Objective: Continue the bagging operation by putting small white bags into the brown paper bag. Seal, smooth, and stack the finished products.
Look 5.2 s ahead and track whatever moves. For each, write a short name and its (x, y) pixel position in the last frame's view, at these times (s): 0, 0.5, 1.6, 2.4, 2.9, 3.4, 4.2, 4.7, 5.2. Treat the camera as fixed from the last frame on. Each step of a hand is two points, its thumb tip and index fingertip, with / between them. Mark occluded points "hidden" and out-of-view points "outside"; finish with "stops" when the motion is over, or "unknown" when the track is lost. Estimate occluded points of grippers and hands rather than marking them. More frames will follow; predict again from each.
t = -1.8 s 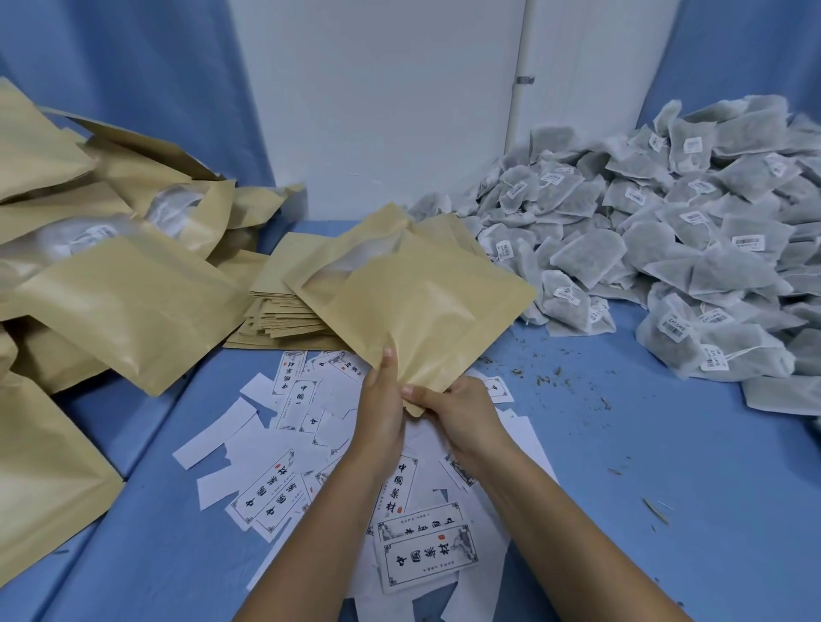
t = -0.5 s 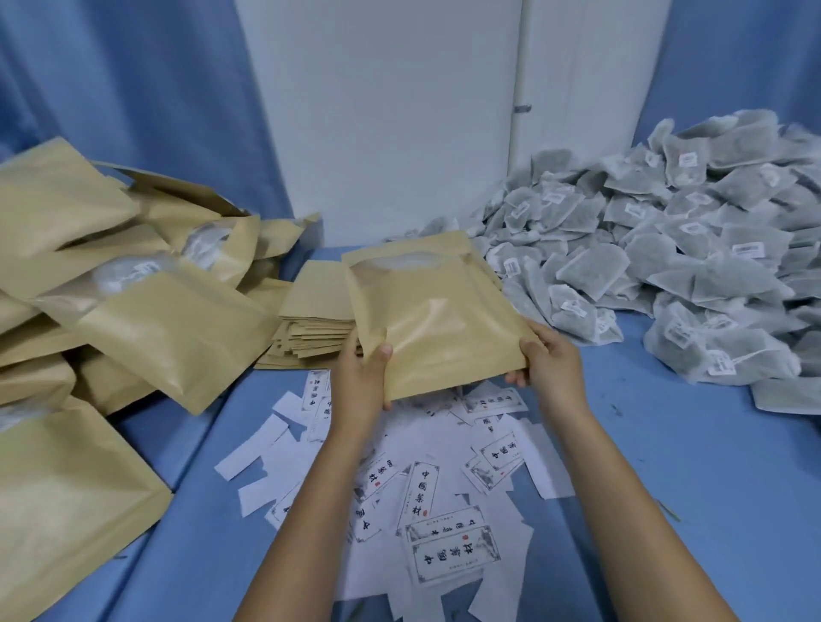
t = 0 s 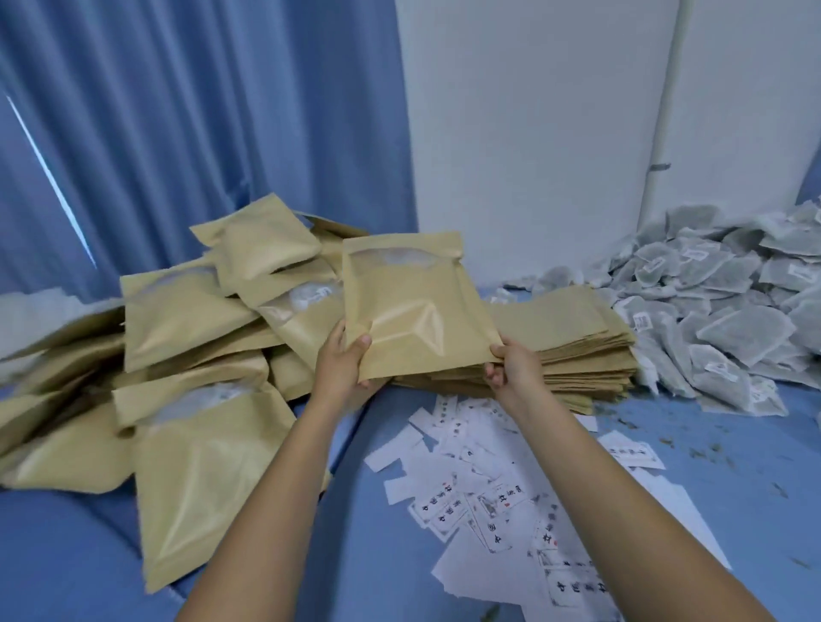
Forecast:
brown paper pouch with window: (413, 308) (220, 231) (194, 279) hidden hidden hidden hidden hidden hidden
brown paper pouch: (552, 321) (552, 321) (514, 326) (526, 460) (512, 460) (502, 463) (510, 418) (494, 402) (585, 433)
left hand: (367, 336)/(365, 317) (168, 245)/(186, 263) (500, 375)/(503, 347) (694, 471)/(666, 434) (682, 453)/(666, 421) (634, 427)/(629, 440) (592, 399)/(610, 400) (668, 372)/(665, 390) (739, 378)/(765, 401)
right hand: (495, 355)/(489, 332) (294, 243)/(287, 249) (571, 358)/(561, 348) (665, 419)/(632, 418) (671, 413)/(620, 412) (643, 433)/(625, 439) (659, 417)/(655, 406) (635, 416)/(645, 428) (666, 408)/(670, 411)

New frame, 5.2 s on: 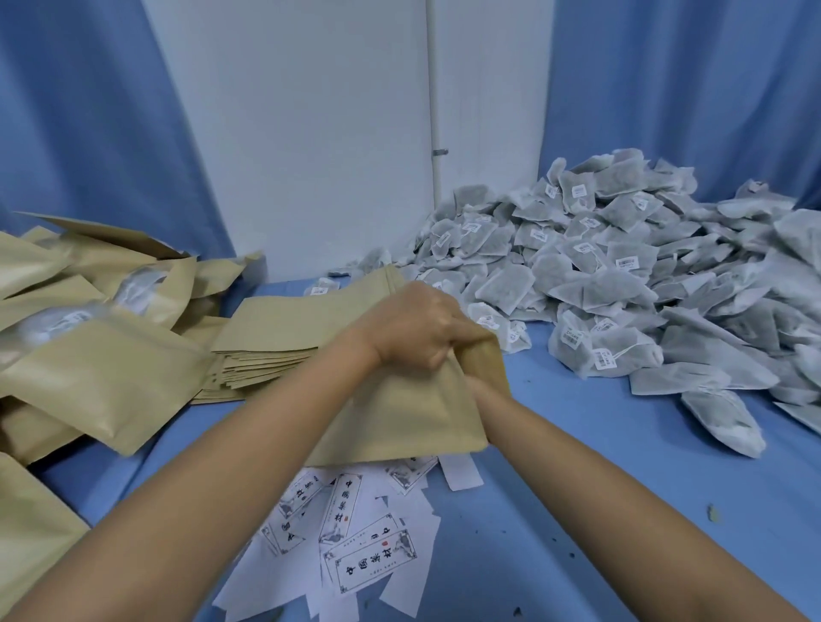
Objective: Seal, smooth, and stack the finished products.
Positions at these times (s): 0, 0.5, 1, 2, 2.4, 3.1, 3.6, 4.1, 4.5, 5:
brown paper pouch: (385, 404) (333, 367) (343, 375) (337, 399) (318, 386) (320, 363) (309, 375) (251, 406) (270, 417) (284, 421)
small white herb bags: (498, 328) (499, 324) (478, 292) (385, 313) hidden hidden hidden hidden hidden hidden
small white herb bag: (443, 321) (443, 321) (443, 321) (443, 321) (449, 305) (460, 278) hidden hidden hidden hidden
printed paper label: hidden (419, 406) (419, 406) (419, 406) (419, 406) (419, 406) (419, 406) (408, 412) (403, 381) (339, 325)
left hand: (443, 333)/(472, 346) (377, 289)/(375, 302) (383, 313)/(377, 326) (369, 306)/(370, 321) (350, 305)/(357, 316) (357, 296)/(362, 305) (369, 293)/(372, 304) (271, 304)/(276, 313) (296, 322)/(295, 330) (297, 309)/(299, 323)
right hand: (424, 367)/(420, 370) (448, 334)/(470, 303) (472, 308)/(480, 299) (418, 372)/(392, 391) (388, 325)/(364, 318) (466, 301)/(462, 300) (432, 336)/(402, 345) (389, 409)/(387, 394) (403, 373)/(407, 379) (341, 338)/(336, 339)

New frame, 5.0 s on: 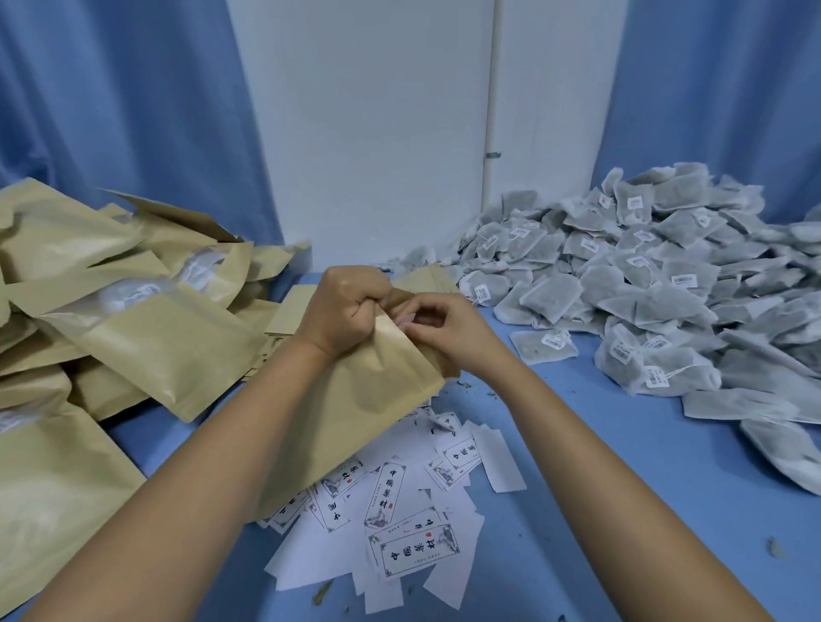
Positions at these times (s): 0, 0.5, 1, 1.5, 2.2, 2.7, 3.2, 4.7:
brown paper pouch: (346, 404) (370, 400) (366, 389) (330, 350) (387, 317) (378, 312) (379, 314) (378, 304)
left hand: (366, 298)/(367, 311) (393, 313)/(398, 324) (393, 291)/(406, 307) (438, 339)/(443, 348) (388, 370)/(376, 360) (379, 373)/(368, 355) (384, 374)/(370, 357) (381, 364)/(368, 347)
right hand: (402, 330)/(398, 330) (397, 334)/(407, 350) (427, 317)/(430, 331) (433, 284)/(429, 291) (471, 345)/(476, 354) (456, 352)/(465, 365) (455, 357)/(463, 371) (429, 364)/(427, 373)

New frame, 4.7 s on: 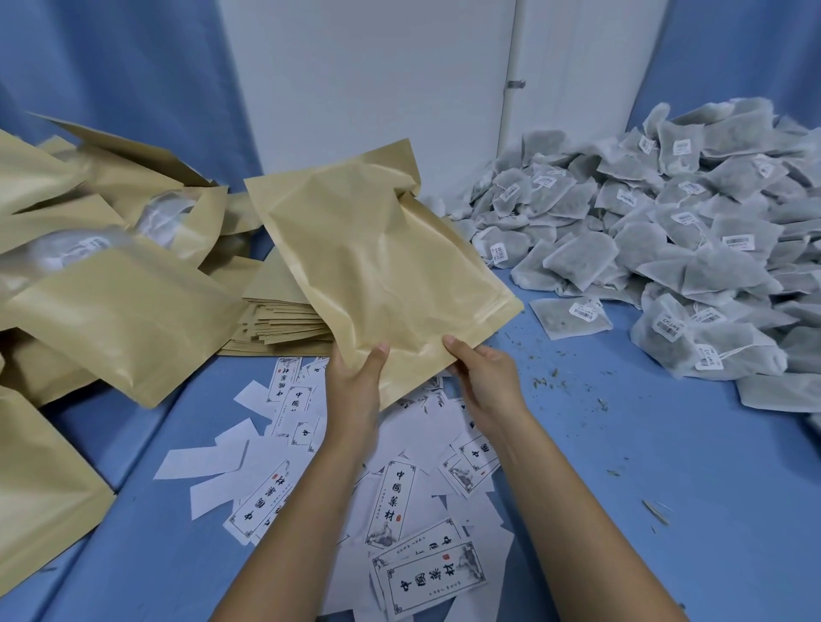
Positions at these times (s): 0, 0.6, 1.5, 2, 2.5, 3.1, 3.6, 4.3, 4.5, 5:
brown paper pouch: (381, 267) (382, 268) (390, 267) (383, 266) (384, 282) (401, 296) (397, 297) (399, 300) (399, 301) (401, 319)
left hand: (385, 341)/(369, 321) (388, 340)/(370, 319) (393, 345)/(375, 323) (389, 344)/(369, 321) (389, 348)/(369, 326) (419, 373)/(416, 362) (413, 380)/(409, 373) (406, 383)/(402, 376) (404, 387)/(397, 381) (287, 294)/(266, 324)
right hand: (444, 342)/(440, 352) (450, 335)/(446, 338) (473, 328)/(472, 338) (457, 331)/(469, 356) (437, 340)/(435, 350) (454, 339)/(452, 345) (425, 361)/(428, 370) (457, 337)/(456, 337) (455, 341)/(456, 338) (486, 327)/(483, 323)

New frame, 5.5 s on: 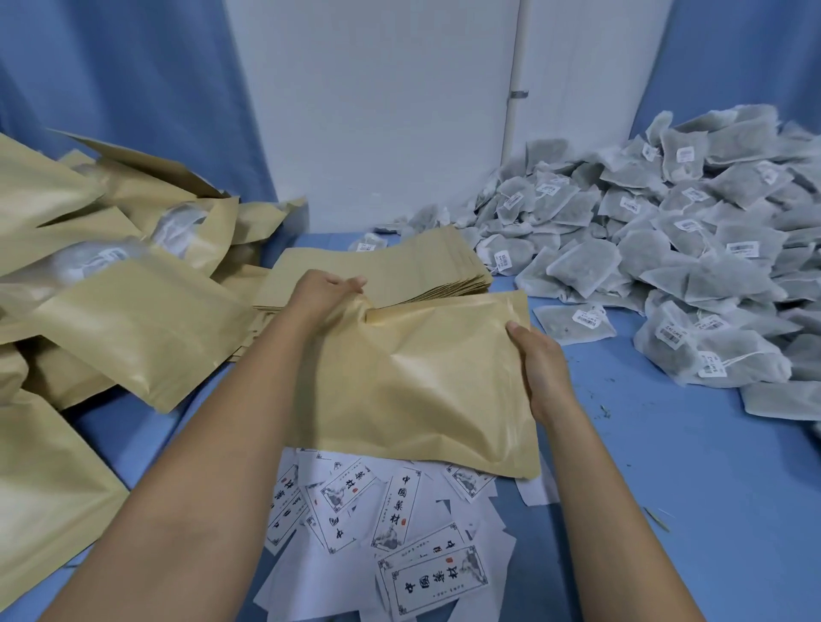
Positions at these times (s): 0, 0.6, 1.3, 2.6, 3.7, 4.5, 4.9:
brown paper pouch: (410, 381) (384, 355) outside (67, 216) stops
brown paper pouch: (385, 272) (385, 272) (385, 272) (366, 304) (385, 400) stops
left hand: (365, 280)/(361, 295) (302, 347)/(305, 345) outside (342, 361)/(352, 353) (534, 369)/(516, 368) (495, 370)/(495, 395) (503, 365)/(510, 387)
right hand: (508, 326)/(496, 330) (504, 309)/(493, 320) (138, 217)/(135, 219) (408, 324)/(412, 327) (514, 361)/(485, 357) (498, 381)/(487, 384) (510, 361)/(501, 364)

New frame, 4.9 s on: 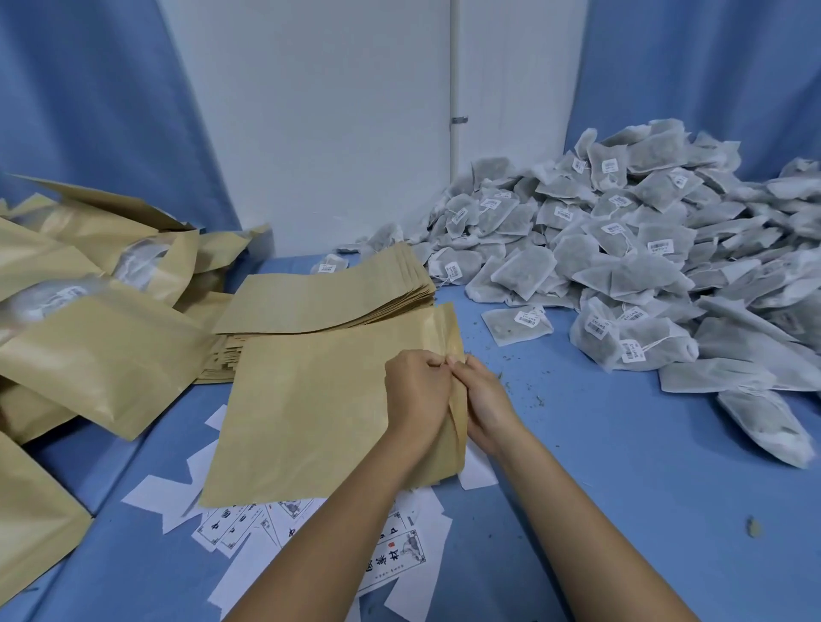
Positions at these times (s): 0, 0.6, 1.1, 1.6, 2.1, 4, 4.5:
brown paper pouch: (336, 410) (334, 389) (388, 371) (388, 354) (482, 380) (469, 373) (360, 383)
small white herb bags: (632, 337) (632, 337) (632, 337) (632, 337) (628, 328) (569, 275) hidden
left hand: (439, 364)/(445, 383) (429, 362)/(436, 363) (494, 405)/(495, 401) (527, 320)/(486, 339) (584, 321)/(540, 342) (558, 245)/(517, 284) (458, 251)/(430, 287)
right hand: (446, 360)/(438, 364) (456, 366)/(456, 364) (447, 376)/(409, 378) (455, 352)/(441, 321) (602, 354)/(621, 349) (573, 292)/(563, 266) unknown

